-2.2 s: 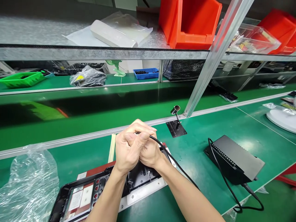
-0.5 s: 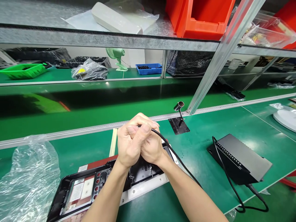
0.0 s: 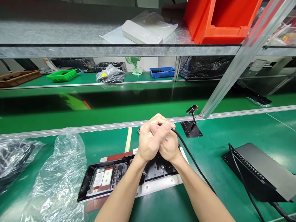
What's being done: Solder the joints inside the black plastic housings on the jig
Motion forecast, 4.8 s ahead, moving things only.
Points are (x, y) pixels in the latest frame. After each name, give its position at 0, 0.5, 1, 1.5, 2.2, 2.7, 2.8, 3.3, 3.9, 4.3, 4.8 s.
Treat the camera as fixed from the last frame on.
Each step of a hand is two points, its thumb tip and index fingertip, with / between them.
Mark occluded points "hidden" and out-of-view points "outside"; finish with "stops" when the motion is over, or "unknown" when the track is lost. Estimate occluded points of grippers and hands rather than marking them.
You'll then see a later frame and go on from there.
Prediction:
right hand: (152, 128)/(152, 138) (153, 129)/(154, 141) (152, 128)/(154, 141) (152, 129)/(157, 142) (148, 130)/(148, 138) (150, 128)/(149, 138) (149, 129)/(149, 138) (148, 131)/(148, 138) (148, 130)/(146, 136) (148, 128)/(144, 134) (147, 130)/(147, 136)

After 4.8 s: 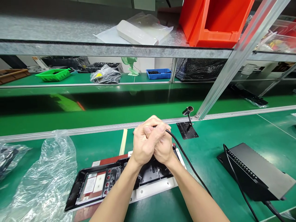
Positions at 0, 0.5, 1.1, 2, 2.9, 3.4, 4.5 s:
left hand: (164, 125)/(171, 129) (165, 126)/(172, 132) (166, 128)/(172, 132) (169, 131)/(175, 131) (168, 131)/(174, 129) (167, 131)/(173, 128) (166, 130)/(166, 123)
right hand: (142, 131)/(142, 138) (146, 132)/(148, 144) (144, 134)/(153, 145) (149, 135)/(155, 147) (147, 137)/(152, 146) (148, 136)/(151, 145) (145, 136)/(149, 142)

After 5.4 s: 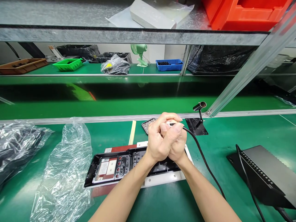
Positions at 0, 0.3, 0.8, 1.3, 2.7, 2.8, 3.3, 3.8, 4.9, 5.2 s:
yellow-handled soldering iron with black cord: (171, 125) (170, 125) (170, 125) (170, 126) (172, 126) (170, 127) (163, 139) (160, 143) (158, 146) (158, 146)
left hand: (179, 126)/(181, 121) (178, 126)/(180, 121) (177, 126)/(180, 121) (178, 127)/(179, 121) (184, 131)/(182, 119) (180, 139)/(178, 112) (136, 147)/(139, 140) (133, 155)/(134, 154) (134, 156)/(129, 166) (135, 155)/(130, 164)
right hand: (159, 128)/(165, 139) (160, 128)/(164, 138) (160, 128)/(163, 137) (160, 128)/(163, 137) (162, 125)/(166, 139) (161, 127)/(165, 139) (177, 132)/(165, 128) (172, 126)/(165, 138) (177, 125)/(174, 141) (177, 125)/(174, 142)

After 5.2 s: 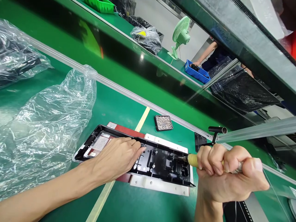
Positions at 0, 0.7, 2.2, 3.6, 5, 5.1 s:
right hand: (249, 157)/(231, 173) (245, 157)/(233, 173) (240, 158)/(231, 173) (241, 158)/(228, 171) (240, 152)/(228, 169) (240, 151)/(227, 169)

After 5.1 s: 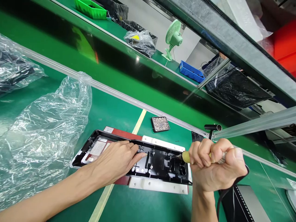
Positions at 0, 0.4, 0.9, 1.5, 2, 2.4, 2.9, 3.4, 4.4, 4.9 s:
right hand: (228, 146)/(217, 163) (229, 144)/(217, 163) (230, 145)/(216, 163) (226, 144)/(215, 162) (227, 143)/(215, 162) (228, 143)/(215, 162) (227, 142)/(215, 161) (228, 140)/(213, 160) (225, 140)/(215, 159) (229, 146)/(218, 164)

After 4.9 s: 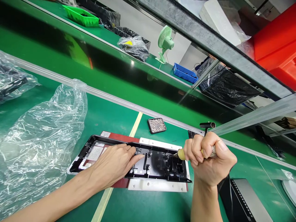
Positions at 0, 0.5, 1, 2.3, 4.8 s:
left hand: (141, 155)/(129, 161) (141, 154)/(129, 160) (141, 157)/(128, 162) (138, 159)/(136, 162) unknown
right hand: (217, 141)/(209, 158) (220, 141)/(211, 160) (225, 140)/(213, 161) (231, 139)/(219, 162) unknown

